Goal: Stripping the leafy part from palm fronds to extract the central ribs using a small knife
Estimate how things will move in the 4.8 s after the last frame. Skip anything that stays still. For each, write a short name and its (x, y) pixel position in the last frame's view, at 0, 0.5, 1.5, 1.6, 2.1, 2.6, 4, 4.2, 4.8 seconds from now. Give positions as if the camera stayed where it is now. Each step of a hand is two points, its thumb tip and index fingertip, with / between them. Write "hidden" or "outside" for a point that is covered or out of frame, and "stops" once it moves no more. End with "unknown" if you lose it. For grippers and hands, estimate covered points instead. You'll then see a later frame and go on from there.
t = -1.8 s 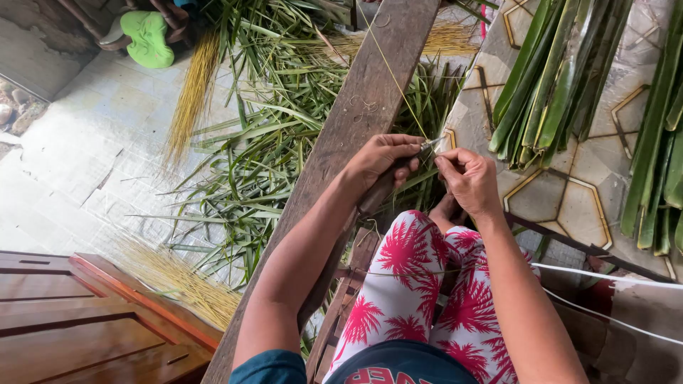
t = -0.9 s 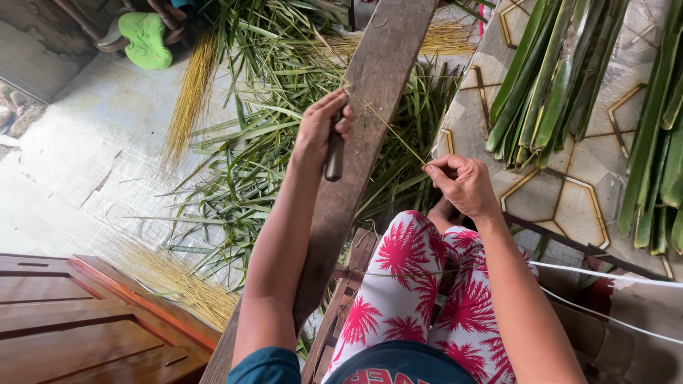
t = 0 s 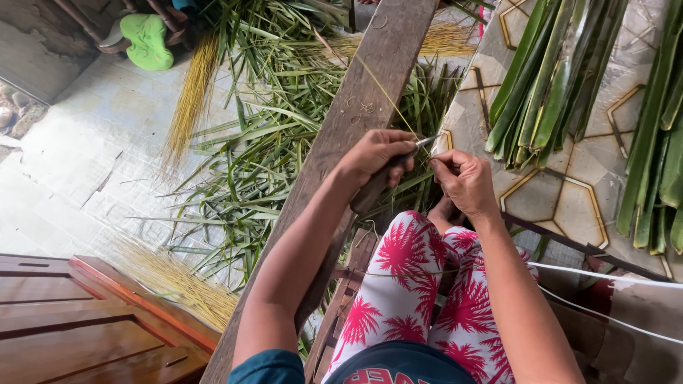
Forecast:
small knife with dark handle: (393, 169) (379, 160) (389, 171) (398, 176) (384, 160) (351, 136) (379, 157) (368, 147) (343, 137)
thin yellow palm rib: (386, 96) (393, 82) (384, 84) (389, 84) (381, 84) (369, 96) (381, 83) (373, 87) (380, 92)
left hand: (410, 142)/(413, 137) (394, 122)/(399, 116) (409, 144)/(414, 140) (418, 155)/(424, 150) (398, 132)/(403, 127) (353, 99)/(356, 91) (392, 124)/(396, 116) (372, 111)/(377, 102) (343, 97)/(347, 85)

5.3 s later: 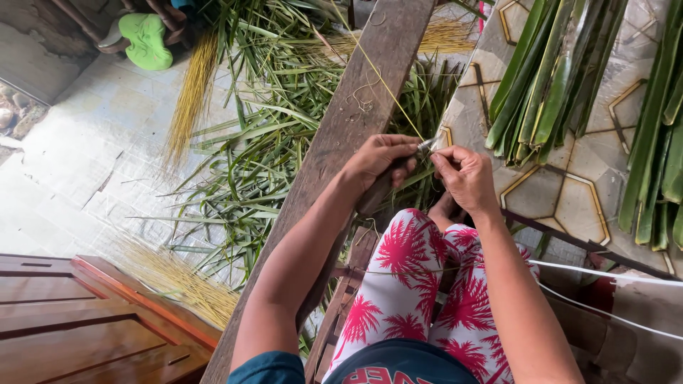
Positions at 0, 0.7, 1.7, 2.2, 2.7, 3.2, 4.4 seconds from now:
small knife with dark handle: (395, 169) (313, 119) (371, 152) (306, 114) (359, 145) (392, 151) (408, 160)
thin yellow palm rib: (384, 83) (373, 117) (373, 84) (376, 115) (404, 74) (486, 79) (569, 114)
left hand: (411, 147)/(418, 140) (301, 85)/(303, 75) (386, 121)/(393, 112) (290, 75)/(295, 56) (375, 105)/(376, 108) (417, 138)/(406, 146) (432, 156)/(428, 162)
right hand: (434, 156)/(431, 160) (428, 165)/(426, 166) (434, 158)/(431, 163) (432, 166)/(427, 168) (440, 149)/(434, 153) (471, 126)/(465, 123) (630, 376)/(591, 365)

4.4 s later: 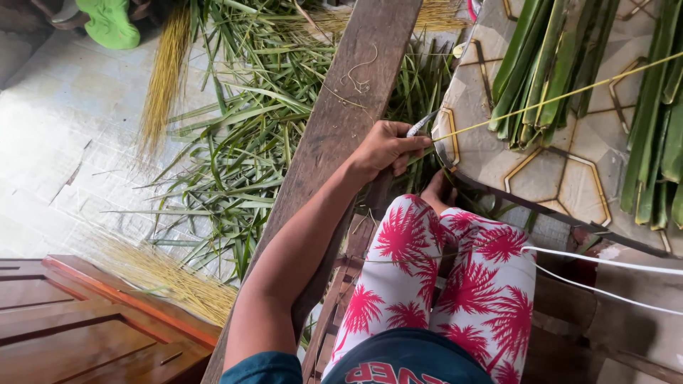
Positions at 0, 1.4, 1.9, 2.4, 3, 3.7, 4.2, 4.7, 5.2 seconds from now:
small knife with dark handle: (401, 148) (405, 155) (403, 147) (406, 155) (397, 151) (398, 160) (398, 159) (381, 146) (378, 142)
thin yellow palm rib: (560, 97) hidden (479, 212) (454, 171) (448, 185) (462, 194) (452, 184) (443, 200) (461, 201)
left hand: (426, 143)/(422, 150) (413, 138)/(417, 142) (413, 122)/(418, 124) (422, 132)/(432, 120) (412, 125)/(421, 115) (420, 137)/(431, 125) (418, 139)/(430, 128) (401, 123)/(410, 113) (398, 120)/(407, 108)

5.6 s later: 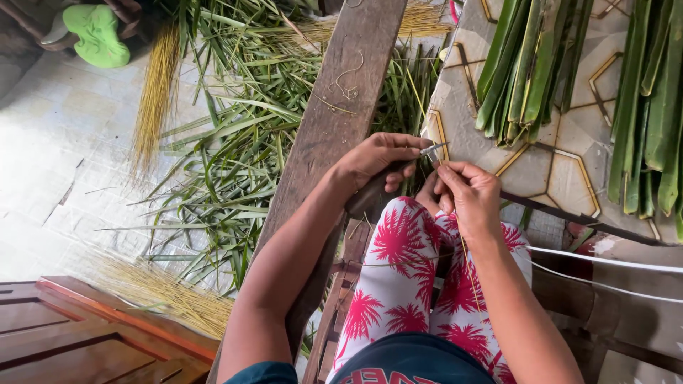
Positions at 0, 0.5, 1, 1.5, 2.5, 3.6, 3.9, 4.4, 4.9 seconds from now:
small knife with dark handle: (393, 172) (383, 164) (366, 153) (384, 163) (358, 162) (351, 180) (396, 164) (404, 169) (350, 137)
thin yellow palm rib: (447, 187) (437, 185) (437, 193) (437, 180) (441, 223) (434, 199) (436, 195) (441, 212) (446, 213)
left hand: (414, 153)/(425, 144) (402, 143)/(412, 133) (382, 126)/(390, 118) (405, 143)/(414, 135) (392, 121)/(379, 122) (383, 131)/(369, 113) (404, 172)/(412, 159) (413, 182)/(425, 170) (375, 138)/(370, 139)
right hand: (444, 169)/(439, 165) (436, 189)/(431, 184) (441, 199)/(432, 195) (436, 174)/(430, 172) (440, 234)/(435, 226) (431, 210)/(426, 206) (435, 204)/(431, 203) (444, 220)/(440, 214) (450, 222)/(447, 217)

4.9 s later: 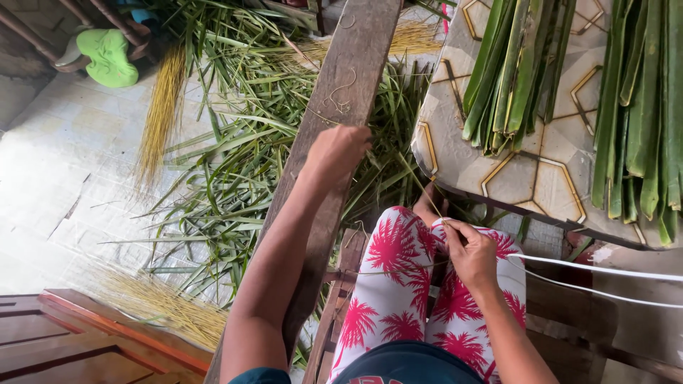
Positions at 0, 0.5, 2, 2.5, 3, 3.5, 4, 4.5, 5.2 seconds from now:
small knife with dark handle: (347, 147) (376, 175) (144, 351) (146, 237) (377, 150) (385, 160) stops
green palm leaflet: hidden hidden hidden hidden hidden hidden (637, 103) (667, 106) (678, 100)
left hand: (371, 148)/(366, 149) (405, 178)/(406, 186) (154, 334)/(144, 347) (138, 205)/(149, 203) (386, 128)/(396, 132) (395, 141)/(407, 146) stops
right hand: (445, 228)/(442, 223) (438, 230)/(437, 222) (446, 275)/(439, 269) (562, 343)/(547, 336) (654, 172)/(654, 165) (588, 141)/(617, 153) (644, 136)/(640, 136) (679, 138)/(661, 146) outside/(666, 143)

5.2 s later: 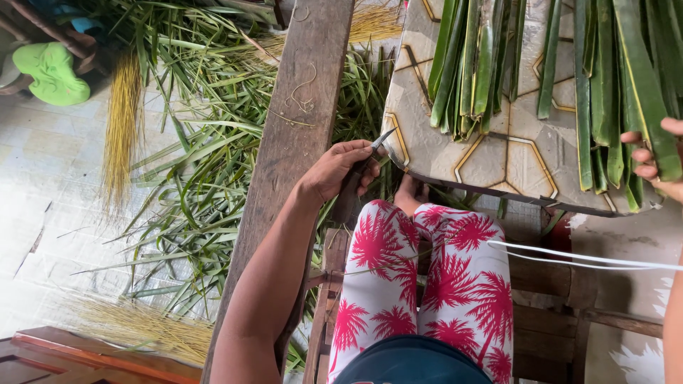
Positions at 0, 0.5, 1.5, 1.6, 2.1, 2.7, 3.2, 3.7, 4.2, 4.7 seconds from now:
small knife with dark handle: (360, 167) (360, 166) (360, 163) (368, 169) (348, 159) stops
green palm leaflet: (642, 80) (649, 81) (381, 97) (375, 123) (330, 123) (338, 116) (337, 107) (348, 106) stops
left hand: (369, 150)/(381, 155) (370, 148)/(378, 153) (378, 144)/(386, 145) (389, 148)/(391, 167) (358, 137)/(359, 140) (353, 133)/(350, 138) (353, 134)/(353, 135) (355, 134)/(356, 131) (356, 134)/(357, 126) (356, 132)/(354, 122)
right hand: (666, 121)/(635, 123) (644, 128)/(642, 97) (495, 163)/(479, 152) (492, 171)/(475, 154) (556, 119)/(525, 112) outside/(512, 362) (419, 216)/(422, 204) (415, 199)/(411, 201) (410, 198)/(408, 192) (367, 219)/(382, 189)

